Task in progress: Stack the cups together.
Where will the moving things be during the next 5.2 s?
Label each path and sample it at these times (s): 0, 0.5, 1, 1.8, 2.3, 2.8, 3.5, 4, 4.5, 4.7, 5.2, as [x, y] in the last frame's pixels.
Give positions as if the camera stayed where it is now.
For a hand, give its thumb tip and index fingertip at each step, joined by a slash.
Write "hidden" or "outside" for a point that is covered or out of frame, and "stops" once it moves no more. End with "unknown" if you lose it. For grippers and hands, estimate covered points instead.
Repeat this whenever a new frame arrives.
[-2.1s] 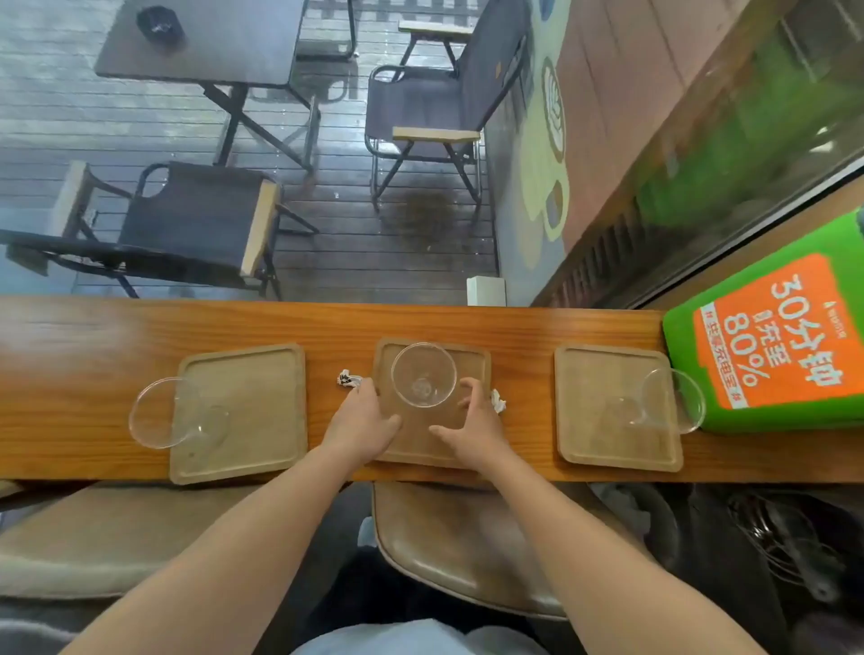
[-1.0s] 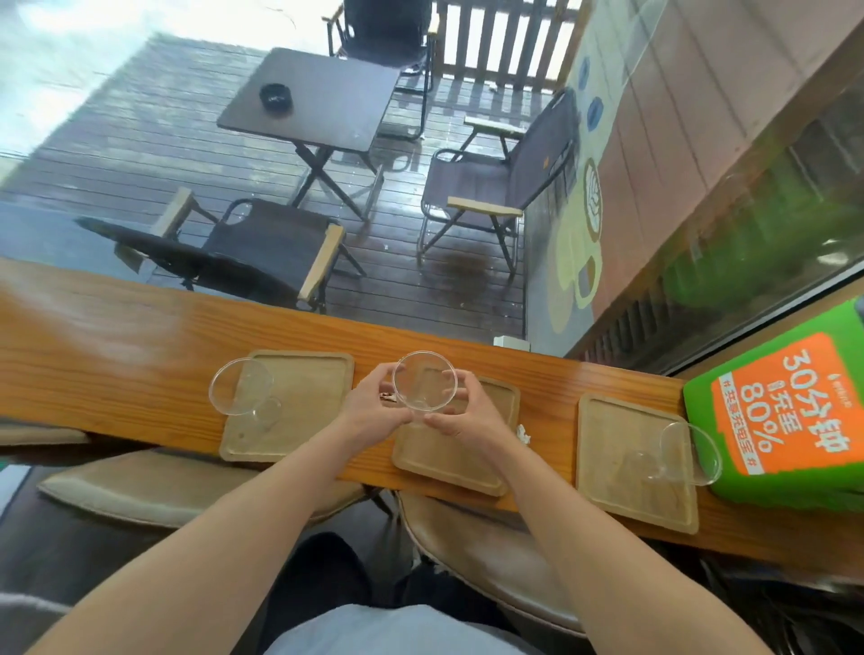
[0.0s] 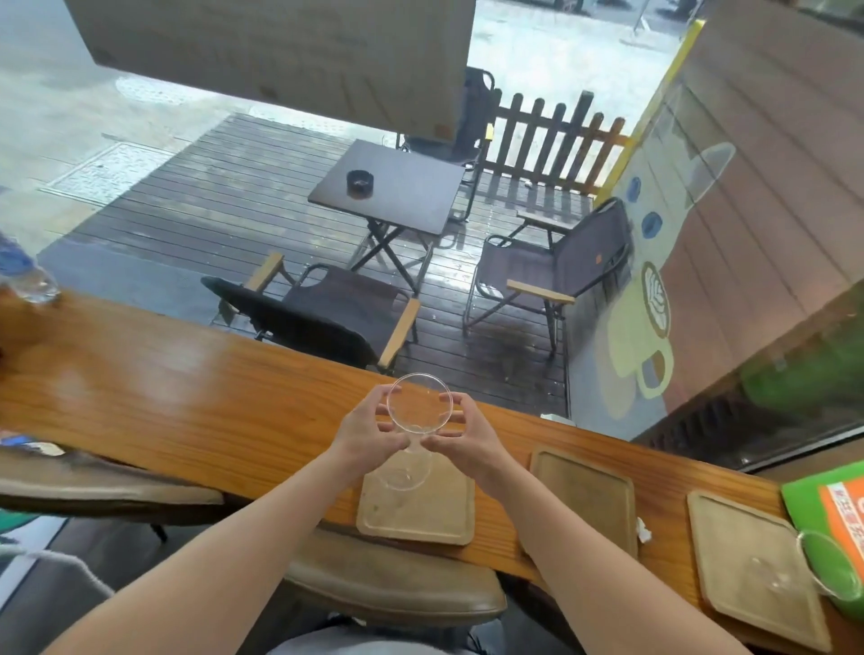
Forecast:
clear plastic cup: [419, 408] [406, 417] [407, 439] [399, 461] stops
clear plastic cup: [810, 569] [810, 569] [810, 569] [810, 569] [810, 569] [810, 569] [810, 569] [810, 569] [806, 558] [802, 551] [685, 459]
left hand: [419, 433]/[404, 387] [404, 443]/[393, 398] [401, 469]/[394, 423] [398, 491]/[389, 438] [366, 472]/[367, 418] [502, 473]/[511, 446] [766, 596]/[768, 580] [750, 576]/[745, 548] [809, 581]/[790, 524] [807, 574]/[783, 517] [692, 493]/[672, 444]
right hand: [411, 439]/[434, 398] [404, 448]/[426, 405] [408, 472]/[425, 429] [400, 492]/[419, 449] [434, 500]/[446, 454] [551, 515]/[568, 491] [813, 644]/[817, 636] [804, 620]/[817, 606] [789, 573]/[819, 557] [786, 567]/[813, 546] [663, 491]/[687, 453]

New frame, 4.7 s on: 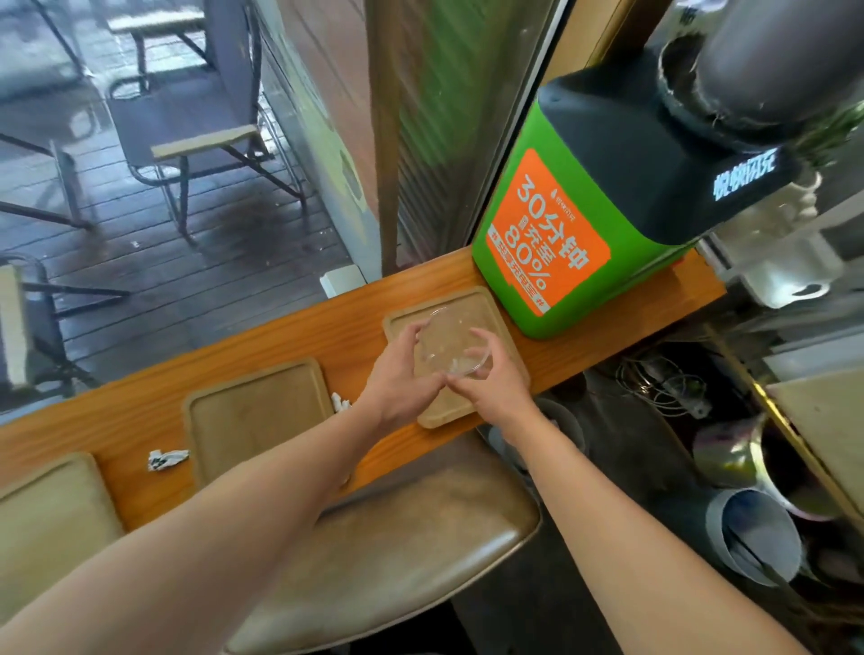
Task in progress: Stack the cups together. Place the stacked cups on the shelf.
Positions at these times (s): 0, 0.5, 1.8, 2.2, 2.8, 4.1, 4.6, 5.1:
clear plastic cup: [452, 344] [166, 406] outside outside outside outside outside outside
left hand: [455, 371]/[431, 319] [187, 454]/[130, 401] outside outside outside outside outside outside
right hand: [441, 374]/[469, 325] [161, 472]/[191, 381] outside outside outside outside outside outside

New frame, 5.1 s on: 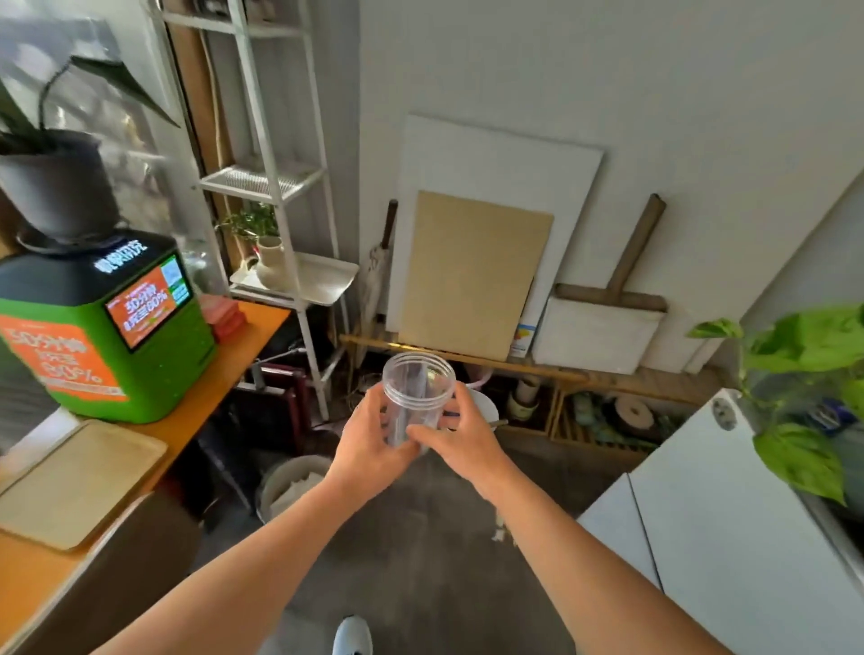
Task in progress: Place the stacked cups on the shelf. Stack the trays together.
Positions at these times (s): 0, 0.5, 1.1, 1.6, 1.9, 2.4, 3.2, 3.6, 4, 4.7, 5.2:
clear plastic cup: [417, 393] [415, 294] [438, 245] [383, 238] [363, 226] [350, 241] [322, 264] [322, 264] [322, 264] hidden hidden
clear plastic cup: [419, 388] [416, 291] [438, 242] [383, 235] [362, 224] [349, 239] [322, 262] [322, 262] [322, 262] hidden hidden
clear plastic cup: [416, 400] [414, 300] [438, 249] [383, 241] [362, 229] [350, 244] [323, 266] [323, 266] [323, 266] hidden hidden
left hand: [429, 436]/[406, 385] [423, 324]/[404, 291] [448, 265]/[428, 242] [393, 252]/[375, 234] [371, 238]/[351, 226] [361, 249]/[340, 243] [328, 273]/[316, 264] [327, 269]/[316, 272] [319, 268]/[314, 270] [256, 463]/[245, 477] [185, 572]/[174, 594]
right hand: [405, 426]/[430, 380] [409, 310]/[432, 281] [437, 254]/[449, 235] [385, 244]/[389, 232] [363, 225]/[369, 219] [355, 246]/[357, 236] [335, 268]/[330, 259] [339, 268]/[338, 264] [326, 266]/[331, 267] [261, 420]/[256, 419] [191, 509]/[192, 501]

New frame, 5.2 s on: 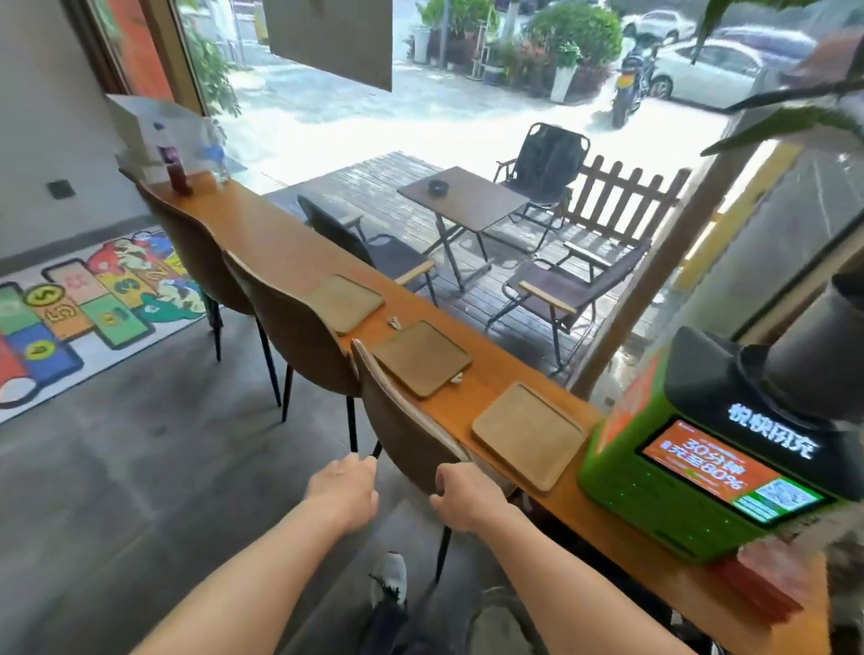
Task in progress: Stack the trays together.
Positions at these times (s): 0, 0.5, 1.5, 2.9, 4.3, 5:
square wooden tray: [421, 358] [421, 358] [420, 357] [363, 311] [343, 303] [339, 307]
left hand: [374, 482]/[368, 475] [410, 342]/[404, 344] [393, 330]/[389, 334] [350, 281]/[336, 292] [313, 289]/[309, 290] [313, 288]/[305, 293]
right hand: [429, 492]/[438, 493] [437, 359]/[443, 365] [424, 366]/[454, 382] [375, 299]/[381, 318] [348, 305]/[357, 319] [345, 307]/[358, 323]

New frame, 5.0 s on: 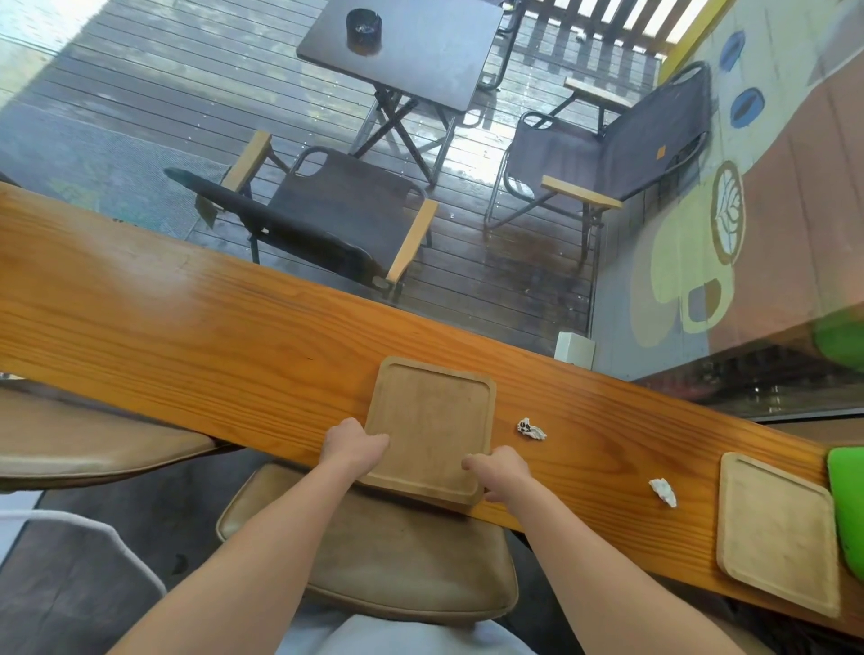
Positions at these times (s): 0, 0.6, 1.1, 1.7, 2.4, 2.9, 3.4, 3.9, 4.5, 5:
square wooden tray: [428, 431] [427, 431] [399, 407] stops
square wooden tray: [778, 532] [778, 532] [778, 532] [778, 532] [778, 532] [778, 528] [762, 534] [755, 535] [652, 470] [535, 434]
left hand: [383, 435]/[362, 436] [383, 431]/[366, 436] [414, 427]/[388, 409] [710, 535]/[695, 512] [767, 574]/[743, 552] [765, 548]/[725, 507] [751, 518]/[706, 499] [743, 520]/[697, 501] [638, 474]/[602, 462] [505, 439]/[476, 435]
right hand: [467, 461]/[486, 461] [465, 471]/[475, 469] [511, 471]/[511, 465] [741, 554]/[736, 555] [839, 612]/[833, 606] [823, 589]/[852, 587] [815, 574]/[798, 586] [803, 576]/[801, 593] [708, 497]/[708, 505] [586, 455]/[590, 466]

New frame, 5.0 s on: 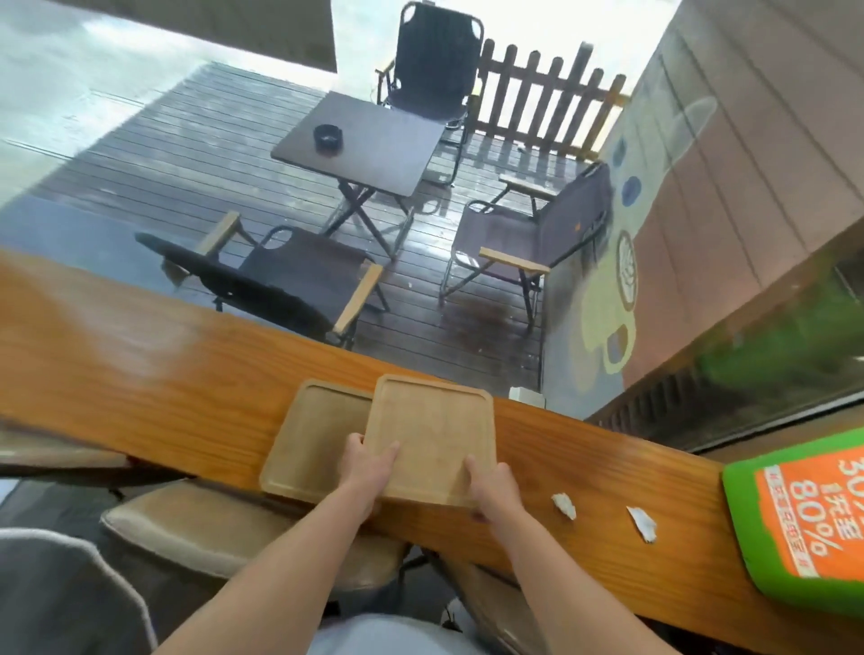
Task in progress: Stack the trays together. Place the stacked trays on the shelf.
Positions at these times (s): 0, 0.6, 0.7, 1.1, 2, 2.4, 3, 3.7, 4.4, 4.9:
square wooden tray: [320, 440] [320, 440] [320, 440] hidden hidden hidden hidden hidden [522, 554] outside
square wooden tray: [429, 440] [356, 438] [350, 440] [336, 431] [332, 440] [333, 443] [338, 441] [347, 450] [527, 558] outside
square wooden tray: hidden hidden hidden hidden hidden hidden hidden hidden [515, 571] outside
left hand: [394, 439]/[373, 440] [318, 436]/[301, 432] [313, 437]/[296, 435] [294, 434]/[282, 432] [284, 456]/[283, 456] [290, 445]/[284, 440] [302, 415]/[291, 424] [336, 403]/[326, 420] [540, 501]/[501, 496] outside
right hand: [471, 456]/[480, 470] [388, 460]/[398, 474] [382, 461]/[393, 475] [364, 465]/[376, 468] [361, 485]/[377, 489] [361, 478]/[387, 485] [375, 452]/[387, 470] [367, 450]/[395, 464] [627, 594]/[586, 594] outside

